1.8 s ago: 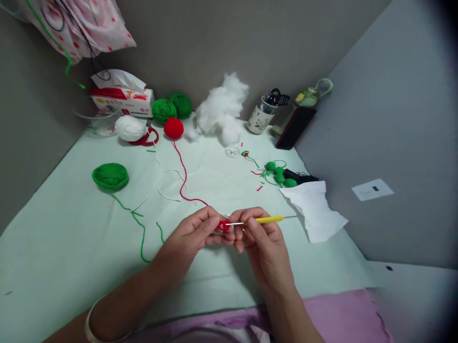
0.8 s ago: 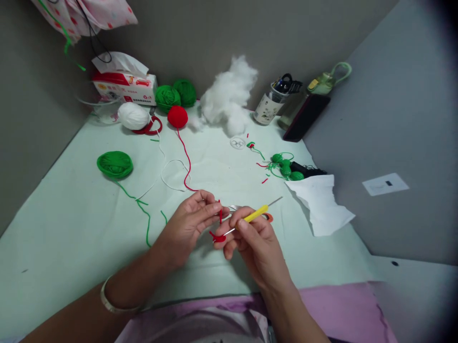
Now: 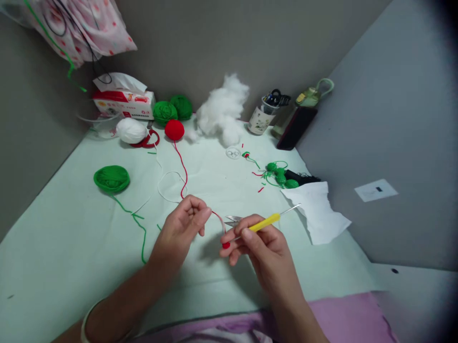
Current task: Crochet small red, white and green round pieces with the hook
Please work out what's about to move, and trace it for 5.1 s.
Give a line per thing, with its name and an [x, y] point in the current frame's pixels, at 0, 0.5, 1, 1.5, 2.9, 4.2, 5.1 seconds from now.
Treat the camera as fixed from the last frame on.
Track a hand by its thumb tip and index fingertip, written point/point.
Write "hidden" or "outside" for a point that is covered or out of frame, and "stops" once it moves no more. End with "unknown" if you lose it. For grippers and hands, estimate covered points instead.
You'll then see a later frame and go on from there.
yellow-handled crochet hook: [261, 225] [263, 220] [269, 218] [282, 222] [276, 238] [253, 286] [277, 242]
small red crochet piece: [226, 245] [231, 241] [242, 246] [244, 251] [233, 237] [226, 235] [233, 238]
left hand: [215, 209]/[209, 218] [231, 232]/[221, 239] [214, 203]/[216, 229] [247, 235]/[246, 222] [235, 229]/[231, 205] [234, 231]/[227, 205] [237, 236]/[228, 201]
right hand: [241, 225]/[237, 232] [247, 221]/[242, 230] [257, 219]/[251, 230] [263, 226]/[255, 234] [249, 229]/[241, 226] [230, 243]/[220, 232] [246, 232]/[237, 230]

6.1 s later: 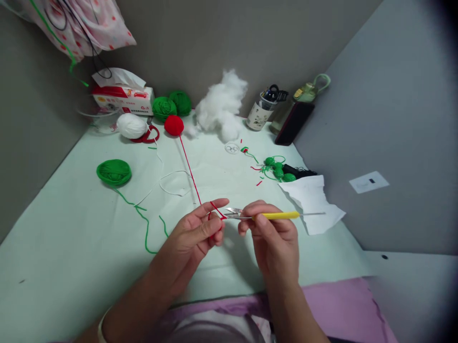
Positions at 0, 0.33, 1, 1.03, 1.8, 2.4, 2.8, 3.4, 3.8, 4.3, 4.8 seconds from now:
yellow-handled crochet hook: [275, 216] [268, 223] [261, 261] [270, 249] [277, 215] [281, 226] [270, 256] [285, 224] [266, 245] [283, 223] [282, 229]
small red crochet piece: [221, 220] [226, 223] [221, 233] [221, 227] [226, 227] [227, 223] [228, 232] [224, 221] [228, 229] [218, 216] [220, 217]
left hand: [228, 217]/[229, 202] [232, 218]/[226, 198] [227, 216]/[229, 202] [225, 216]/[228, 202] [229, 220]/[232, 200] [232, 221]/[233, 205] [235, 218]/[233, 203] [229, 216]/[229, 208] [232, 218]/[230, 201] [220, 212]/[218, 200] [224, 214]/[221, 214]
right hand: [253, 214]/[245, 215] [241, 218]/[234, 216] [237, 229]/[226, 220] [241, 226]/[232, 218] [257, 215]/[246, 218] [255, 222]/[243, 222] [238, 232]/[227, 223] [261, 220]/[250, 220] [234, 228]/[224, 220] [262, 217]/[252, 216] [253, 220]/[245, 219]

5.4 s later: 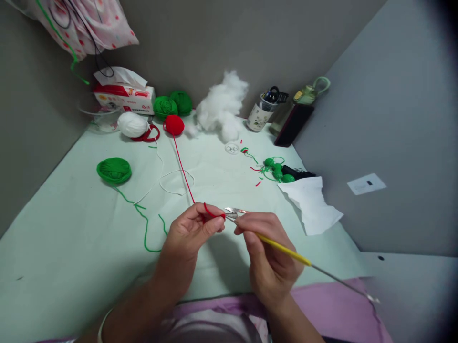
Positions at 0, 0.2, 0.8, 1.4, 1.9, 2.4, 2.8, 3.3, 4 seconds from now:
yellow-handled crochet hook: [281, 248] [274, 245] [278, 229] [270, 219] [277, 254] [278, 232] [252, 270] [283, 223] [273, 245]
small red crochet piece: [222, 218] [226, 221] [217, 218] [228, 220] [230, 224] [233, 220] [225, 229] [223, 220] [226, 225]
left hand: [225, 216]/[221, 217] [229, 216]/[226, 204] [221, 215]/[222, 202] [230, 218]/[229, 204] [232, 218]/[229, 200] [236, 222]/[237, 207] [236, 216]/[235, 201] [227, 213]/[228, 205] [230, 216]/[231, 205]
right hand: [245, 230]/[237, 224] [240, 227]/[233, 223] [249, 221]/[241, 218] [249, 216]/[239, 214] [241, 231]/[229, 228] [249, 219]/[239, 218] [234, 233]/[224, 224] [261, 218]/[252, 217] [242, 229]/[233, 221]

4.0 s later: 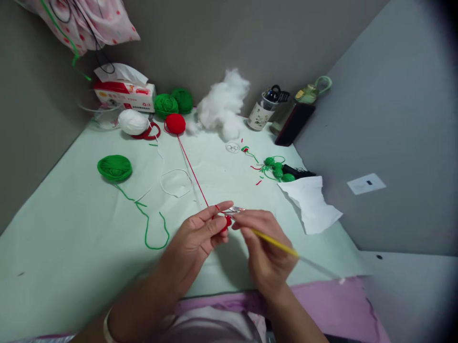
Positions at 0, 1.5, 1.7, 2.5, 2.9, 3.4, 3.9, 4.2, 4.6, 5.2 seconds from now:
yellow-handled crochet hook: [273, 242] [287, 226] [345, 275] [283, 244] [285, 220] [293, 230] [296, 257] [285, 247] [283, 230] [278, 258]
small red crochet piece: [227, 223] [229, 231] [260, 278] [230, 218] [227, 220] [230, 221] [231, 223] [236, 229] [231, 226] [233, 223]
left hand: [231, 213]/[232, 203] [233, 225]/[232, 206] [269, 293]/[265, 236] [229, 215]/[228, 198] [226, 211]/[227, 199] [232, 216]/[230, 197] [236, 219]/[229, 196] [241, 225]/[223, 187] [233, 220]/[209, 179] [235, 220]/[209, 183]
right hand: [242, 226]/[234, 219] [270, 232]/[254, 238] [290, 275]/[263, 275] [251, 227]/[242, 220] [268, 216]/[257, 218] [268, 222]/[258, 221] [258, 237]/[251, 230] [252, 234]/[244, 228] [258, 225]/[247, 224] [243, 227]/[234, 220]

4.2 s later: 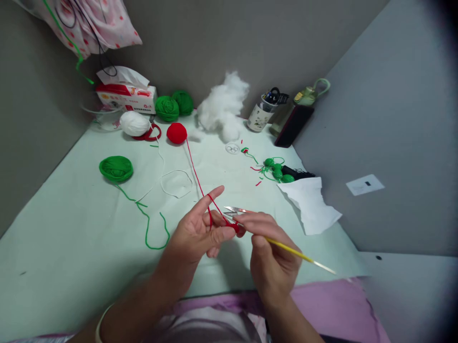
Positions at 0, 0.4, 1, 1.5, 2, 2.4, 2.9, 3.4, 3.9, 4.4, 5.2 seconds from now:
yellow-handled crochet hook: [283, 247] [282, 229] [277, 257] [273, 274] [284, 227] [272, 248] [289, 225] [246, 271] [271, 241] [281, 217] [278, 228]
small red crochet piece: [235, 229] [231, 226] [233, 223] [226, 223] [229, 225] [227, 227] [228, 223] [224, 227] [231, 223] [235, 227] [236, 226]
left hand: [240, 225]/[223, 188] [233, 220]/[209, 180] [235, 220]/[209, 184] [227, 215]/[204, 179] [232, 217]/[221, 192] [236, 218]/[223, 193] [231, 215]/[226, 203] [233, 216]/[231, 202] [233, 217]/[223, 193] [233, 215]/[233, 202] [237, 223]/[237, 207]
right hand: [251, 233]/[244, 228] [257, 224]/[247, 224] [243, 227]/[234, 220] [238, 242]/[227, 230] [260, 227]/[246, 224] [236, 231]/[226, 224] [267, 221]/[256, 222] [229, 234]/[222, 223] [241, 223]/[233, 219] [264, 217]/[250, 217] [246, 223]/[236, 219]

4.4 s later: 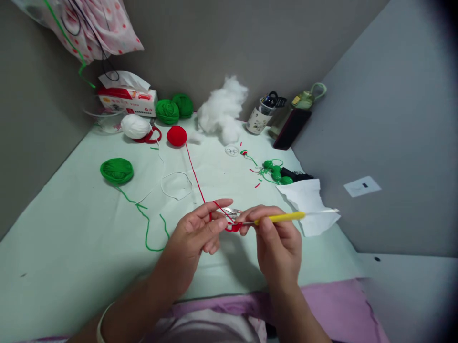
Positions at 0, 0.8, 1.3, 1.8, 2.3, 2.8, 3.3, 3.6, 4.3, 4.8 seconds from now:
yellow-handled crochet hook: [279, 218] [276, 229] [286, 228] [275, 226] [276, 218] [276, 214] [245, 270] [276, 227] [286, 228] [258, 260]
small red crochet piece: [234, 228] [235, 227] [229, 221] [231, 225] [230, 225] [237, 227] [228, 225] [234, 226] [227, 223] [225, 229]
left hand: [232, 216]/[232, 203] [236, 224]/[236, 208] [230, 215]/[231, 202] [236, 219]/[235, 206] [233, 217]/[225, 194] [238, 219]/[237, 203] [233, 219]/[232, 201] [238, 225]/[236, 206] [229, 215]/[228, 201] [236, 218]/[232, 201]
right hand: [262, 218]/[249, 218] [245, 224]/[234, 220] [265, 220]/[254, 217] [244, 222]/[234, 217] [250, 217]/[240, 214] [261, 214]/[251, 216] [235, 237]/[221, 230] [253, 222]/[241, 223] [263, 221]/[254, 219] [236, 232]/[226, 221]

